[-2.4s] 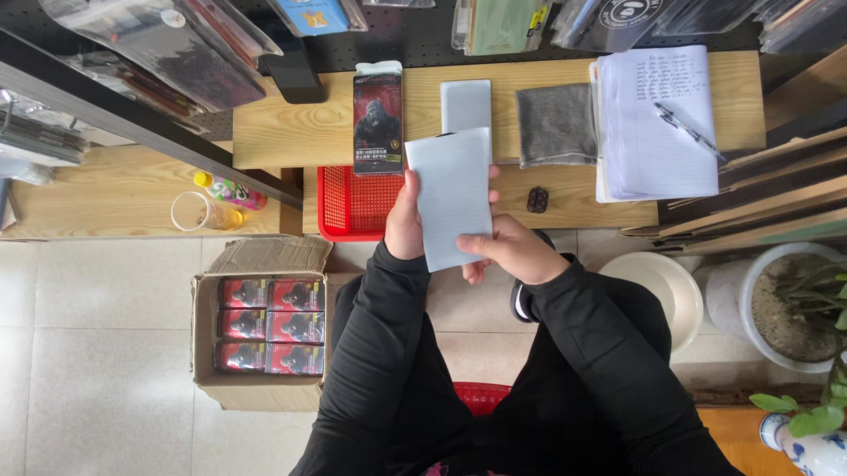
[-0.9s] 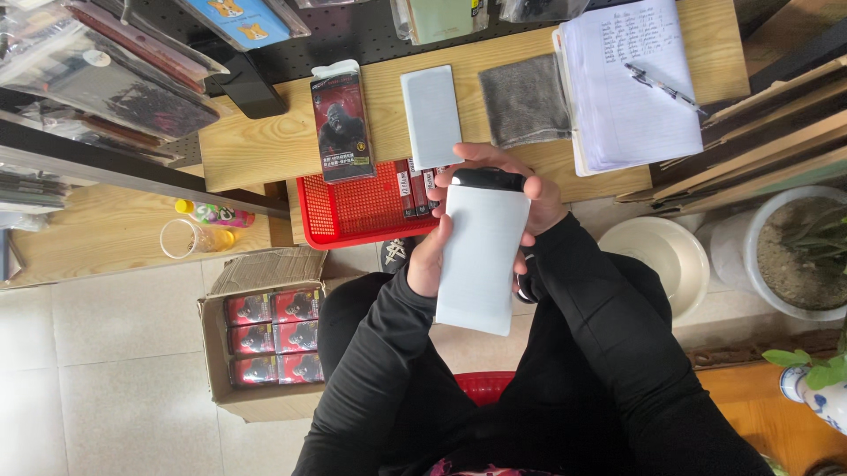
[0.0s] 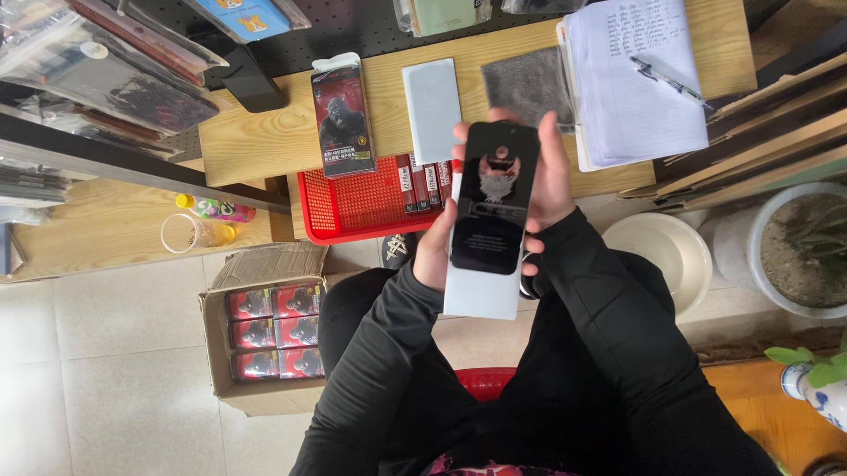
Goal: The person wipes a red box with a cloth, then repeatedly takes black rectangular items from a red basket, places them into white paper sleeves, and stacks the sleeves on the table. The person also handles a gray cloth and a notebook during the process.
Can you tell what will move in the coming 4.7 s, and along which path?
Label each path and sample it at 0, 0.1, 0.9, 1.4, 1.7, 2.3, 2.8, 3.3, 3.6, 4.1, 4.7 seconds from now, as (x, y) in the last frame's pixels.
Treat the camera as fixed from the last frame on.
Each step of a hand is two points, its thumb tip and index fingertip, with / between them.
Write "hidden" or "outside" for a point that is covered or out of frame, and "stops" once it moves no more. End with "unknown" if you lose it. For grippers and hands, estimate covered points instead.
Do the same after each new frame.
white paper sleeve: (482, 280) (475, 289) (405, 208) (416, 229) (404, 202) (343, 187) (418, 204) (397, 202) (362, 185) (418, 177) (424, 192)
black screen protector with eagle print: (494, 197) (483, 207) (443, 216) (451, 216) (441, 211) (378, 186) (452, 211) (430, 194) (398, 183) (454, 200) (456, 212)
left hand: (450, 201)/(529, 210) (444, 200)/(517, 206) (398, 196)/(467, 184) (416, 203)/(464, 180) (400, 200)/(429, 176) (334, 176)/(389, 148) (409, 197)/(427, 180) (394, 182)/(420, 166) (352, 165)/(411, 146) (418, 175)/(444, 161) (432, 190)/(462, 173)
right hand: (553, 128)/(497, 114) (544, 132)/(489, 122) (494, 195)/(476, 127) (478, 214)/(461, 141) (454, 240)/(424, 181) (409, 318)/(375, 278) (460, 230)/(424, 184) (437, 267)/(409, 210) (416, 312)/(382, 268) (449, 250)/(413, 203) (468, 206)/(451, 141)

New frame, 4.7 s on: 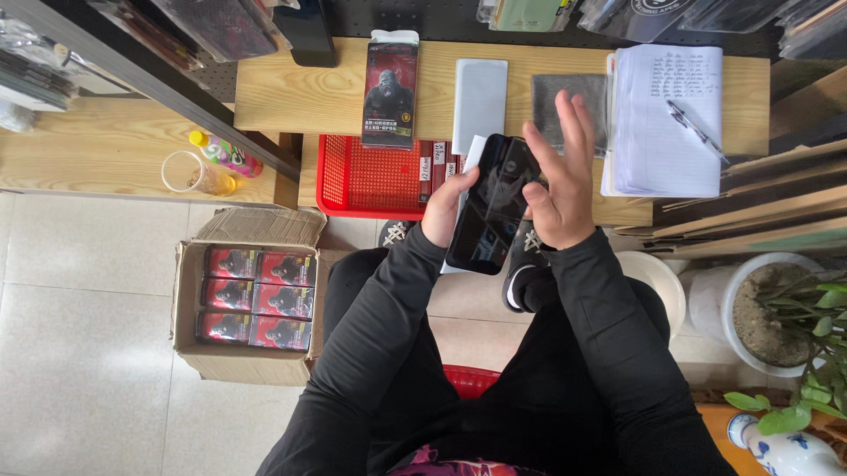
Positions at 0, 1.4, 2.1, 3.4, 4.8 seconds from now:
white paper sleeve: (466, 178) (417, 156) (447, 163) (455, 178) (483, 171)
black screen protector with eagle print: (492, 204) (451, 164) (480, 184) (489, 195) (500, 199)
left hand: (475, 178)/(506, 168) (412, 127)/(479, 130) (444, 158)/(483, 154) (465, 177)/(497, 168) (487, 170)/(514, 165)
right hand: (527, 194)/(524, 130) (451, 275)/(421, 248) (474, 250)/(446, 209) (531, 193)/(542, 124) (506, 215)/(502, 147)

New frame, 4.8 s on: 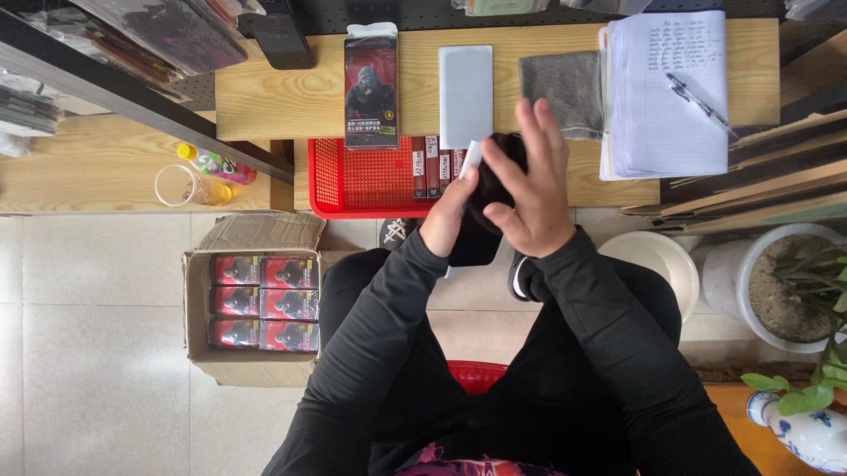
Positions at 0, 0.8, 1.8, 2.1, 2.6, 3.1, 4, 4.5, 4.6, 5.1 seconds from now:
white paper sleeve: (467, 169) (384, 171) (405, 182) (389, 181) (391, 187) (402, 184) (449, 194) (470, 199) (470, 196) (465, 193)
black screen protector with eagle print: (487, 198) (416, 159) (437, 167) (418, 162) (402, 155) (420, 156) (466, 190) (490, 207) (486, 201) (504, 197)
left hand: (471, 169)/(500, 160) (370, 136)/(438, 126) (405, 152)/(451, 125) (374, 140)/(435, 116) (364, 145)/(378, 114) (370, 141)/(378, 109) (456, 161)/(460, 116) (510, 218)/(504, 147) (510, 216)/(495, 140) (490, 193)/(472, 118)
right hand: (489, 219)/(481, 146) (438, 291)/(412, 244) (495, 238)/(467, 168) (480, 256)/(453, 185) (472, 254)/(459, 182) (465, 266)/(449, 208) (487, 248)/(459, 197) (531, 187)/(519, 128) (519, 175)/(522, 118) (524, 166)/(519, 116)

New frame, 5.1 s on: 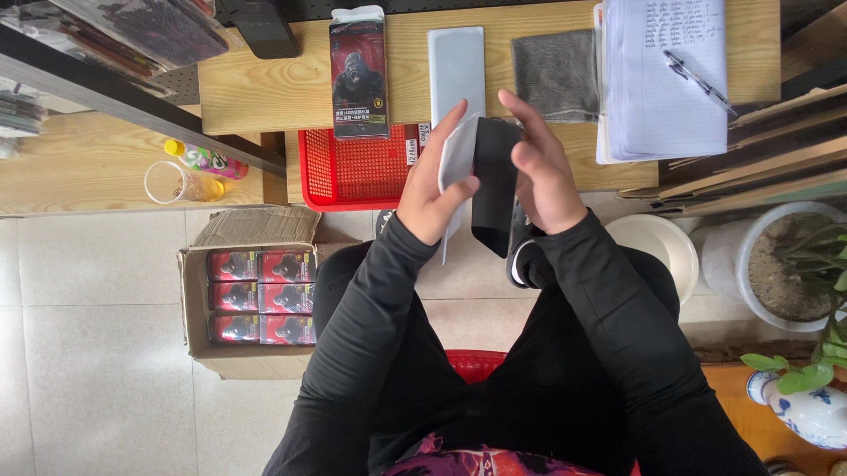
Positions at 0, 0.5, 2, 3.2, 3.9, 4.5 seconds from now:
white paper sleeve: (455, 182) (444, 181) (458, 169) (462, 152) (493, 193) (498, 209)
black screen protector with eagle print: (496, 185) (535, 176) (533, 166) (573, 121) (529, 136) (521, 148)
left hand: (480, 182)/(460, 104) (447, 154)/(470, 152) (459, 160)/(457, 161) (452, 165)/(453, 155) (496, 188)/(496, 177) (501, 195)/(509, 179)
right hand: (516, 153)/(510, 100) (598, 127)/(524, 99) (592, 116)/(528, 99) (661, 106)/(633, 78) (611, 128)/(594, 73) (590, 118)/(551, 106)

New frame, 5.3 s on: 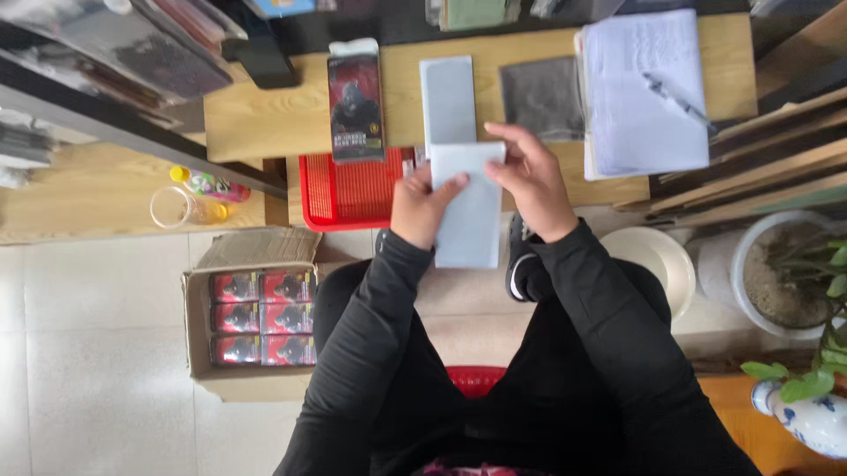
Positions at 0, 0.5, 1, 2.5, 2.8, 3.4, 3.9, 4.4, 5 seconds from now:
white paper sleeve: (467, 205) (428, 197) (476, 213) (381, 117) (345, 110) (356, 109) stops
white paper sleeve: (449, 103) (449, 103) (449, 103) (449, 103) (449, 103) (449, 103) (449, 103) (449, 103) (451, 122)
left hand: (476, 180)/(468, 182) (376, 128)/(405, 137) (473, 177)/(466, 197) (376, 145)/(359, 119) (343, 135)/(335, 116) (374, 146)/(347, 122) (382, 148)/(345, 118) (440, 150)/(422, 158) (447, 168)/(447, 176)
right hand: (482, 174)/(484, 136) (429, 255)/(434, 263) (494, 169)/(496, 199) (452, 191)/(450, 215) (442, 214)/(440, 223) (440, 238)/(439, 231) (443, 244)/(440, 234) (463, 220)/(469, 224) (470, 211)/(478, 208)

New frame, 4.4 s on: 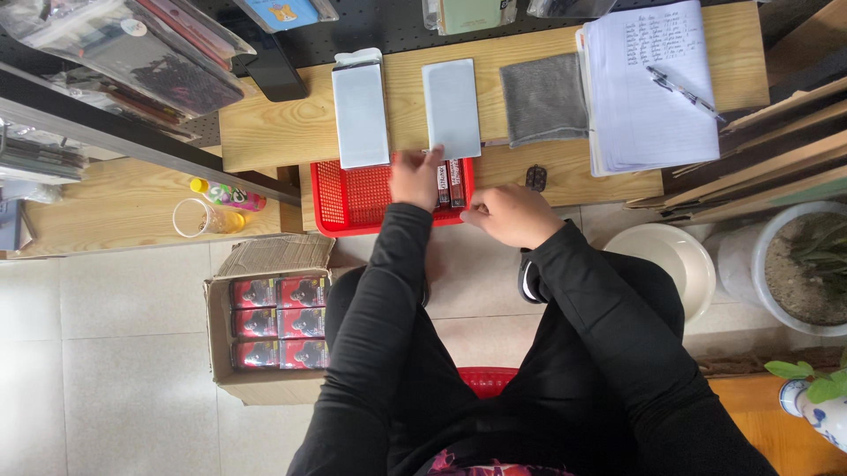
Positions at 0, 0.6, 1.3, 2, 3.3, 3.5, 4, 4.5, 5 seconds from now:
white paper sleeve: (451, 110) (452, 124) (422, 171) (440, 191) (492, 252) (485, 273) (445, 235) (427, 220) (414, 213)
black screen protector with eagle print: hidden hidden hidden (442, 118) (518, 172) (498, 199) (479, 221) (463, 207) (451, 203)
left hand: (444, 152)/(427, 161) (453, 170)/(453, 178) (381, 149)/(445, 128) (397, 156)/(488, 158) (463, 190)/(540, 189) (457, 183)/(532, 188) (446, 183)/(484, 159) (426, 170)/(488, 164) (416, 164)/(460, 147)
right hand: (467, 220)/(474, 224) (474, 211)/(482, 208) (450, 214)/(448, 238) (459, 230)/(449, 234) (579, 111)/(527, 94) (550, 129)/(511, 112) (509, 164)/(484, 151) (494, 197)/(482, 132) (469, 211)/(451, 156)

